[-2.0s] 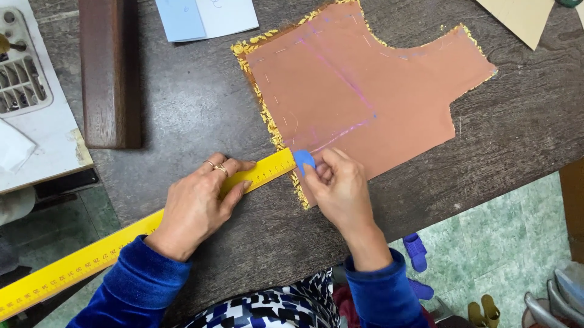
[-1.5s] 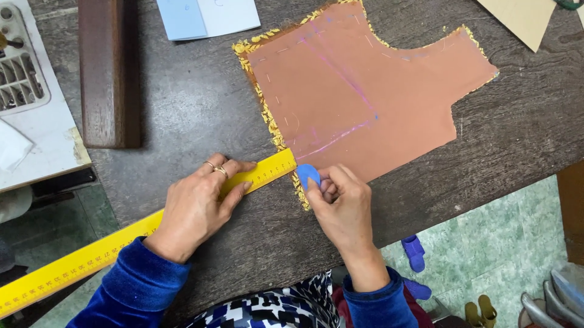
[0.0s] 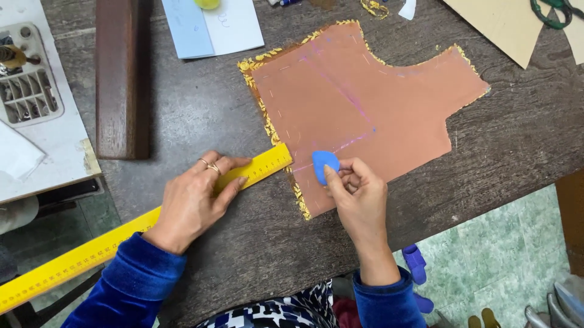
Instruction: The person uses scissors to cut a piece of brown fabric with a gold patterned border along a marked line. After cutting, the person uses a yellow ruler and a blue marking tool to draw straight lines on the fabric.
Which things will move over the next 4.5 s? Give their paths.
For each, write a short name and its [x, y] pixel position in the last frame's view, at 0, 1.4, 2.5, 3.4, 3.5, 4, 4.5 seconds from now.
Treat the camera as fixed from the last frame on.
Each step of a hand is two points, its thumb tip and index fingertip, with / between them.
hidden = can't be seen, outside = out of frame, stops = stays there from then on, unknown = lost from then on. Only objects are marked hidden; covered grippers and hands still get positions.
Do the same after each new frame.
blue tailor's chalk: [325, 166] [322, 159] [322, 158] [320, 158] stops
right hand: [329, 172]/[328, 170] [324, 163]/[326, 163] [324, 164]/[326, 162] [322, 163]/[323, 162] stops

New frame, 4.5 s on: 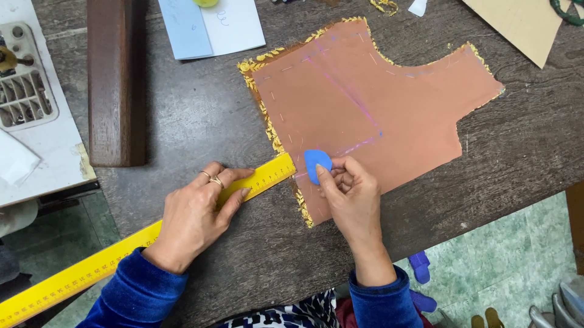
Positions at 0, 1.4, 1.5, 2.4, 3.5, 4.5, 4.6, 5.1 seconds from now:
long yellow ruler: [135, 243] [132, 240] [133, 241] [132, 243] [209, 214] [120, 210] stops
blue tailor's chalk: [318, 165] [304, 169] [307, 177] [303, 186] [296, 177] [322, 150] [317, 147] [310, 146]
left hand: [245, 192]/[252, 175] [244, 190]/[249, 177] [244, 191]/[248, 177] [244, 191]/[250, 178] [281, 171]/[281, 131] [236, 165]/[244, 145] stops
right hand: [320, 170]/[322, 170] [310, 175]/[310, 177] [313, 183]/[312, 184] [308, 192]/[307, 193] [300, 186]/[299, 186] [324, 154]/[325, 154] [321, 152]/[323, 153] [314, 151]/[316, 151]

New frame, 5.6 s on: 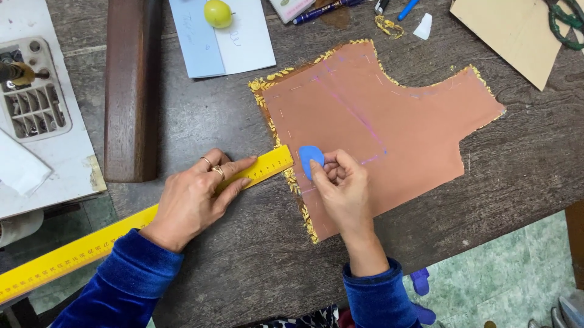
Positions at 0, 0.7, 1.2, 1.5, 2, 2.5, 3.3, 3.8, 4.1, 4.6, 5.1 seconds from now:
long yellow ruler: [132, 224] [134, 222] [133, 222] [132, 221] [132, 223] [131, 224] [60, 218] [59, 179] [45, 215] [64, 146] outside
blue tailor's chalk: [311, 160] [305, 161] [302, 156] [307, 173] [301, 174] [297, 177] [327, 174] [318, 167] [325, 169] [362, 159] [492, 130]
dark wooden block: [133, 82] [133, 82] [133, 82] [133, 82] [133, 82] [133, 82] [133, 82] [128, 48] [116, 100] [234, 46] outside
left hand: [243, 182]/[252, 164] [244, 181]/[253, 163] [243, 181]/[254, 163] [243, 182]/[253, 164] [242, 181]/[253, 164] [243, 182]/[254, 164] [153, 164]/[88, 109] [158, 106]/[109, 93] [133, 127]/[85, 119] [236, 95]/[197, 52] outside
right hand: [316, 166]/[317, 166] [310, 166]/[312, 167] [306, 163]/[308, 165] [312, 179]/[315, 181] [307, 180]/[307, 181] [303, 183]/[303, 184] [330, 177]/[333, 182] [321, 168]/[323, 178] [328, 169]/[332, 180] [366, 160]/[366, 168] [494, 130]/[499, 141]

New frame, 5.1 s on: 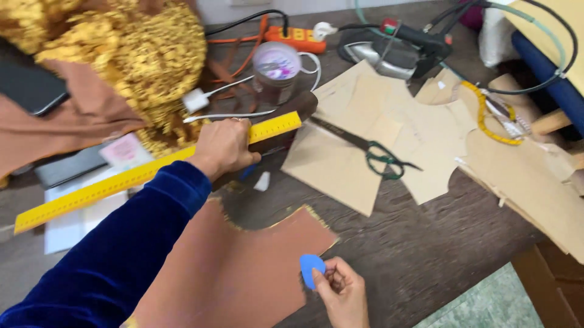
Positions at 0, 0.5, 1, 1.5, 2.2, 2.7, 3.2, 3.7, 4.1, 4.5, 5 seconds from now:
long yellow ruler: [157, 169] [194, 144] [138, 204] outside outside outside stops
blue tailor's chalk: [312, 270] [341, 246] [321, 249] [229, 291] [155, 270] [137, 260] [123, 258] [118, 255] [129, 273] [126, 271] [134, 271]
dark wooden block: [255, 138] [290, 114] [287, 118] stops
left hand: [257, 158]/[240, 138] [292, 127]/[280, 110] [286, 150]/[252, 144] [78, 273]/[81, 238] [61, 285]/[74, 265] stops
right hand: [314, 269]/[319, 279] [342, 245]/[347, 252] [323, 249]/[328, 257] [231, 292]/[236, 299] [154, 276]/[160, 274] [138, 265]/[141, 265] [126, 263]/[127, 267] [120, 260]/[123, 263] [131, 280]/[132, 282] [132, 277]/[132, 280] [138, 275]/[138, 277]

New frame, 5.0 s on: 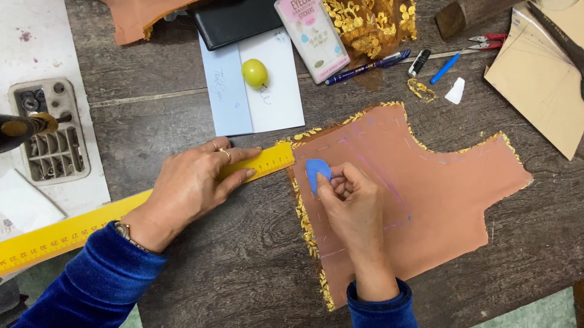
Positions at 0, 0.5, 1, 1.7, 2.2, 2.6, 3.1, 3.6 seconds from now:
long yellow ruler: [117, 213] [116, 213] [115, 212] [96, 256] [160, 284] [313, 316] outside outside
blue tailor's chalk: [318, 173] [302, 175] [299, 174] [327, 223] outside [427, 275] [437, 290] [357, 177]
left hand: [250, 174]/[256, 157] [249, 173]/[257, 156] [247, 172]/[255, 159] [235, 155]/[237, 130] outside outside outside outside
right hand: [323, 179]/[323, 181] [309, 181]/[306, 183] [305, 181]/[305, 184] [332, 227]/[331, 233] outside [435, 276]/[438, 270] [439, 290]/[447, 282] [366, 181]/[365, 173]

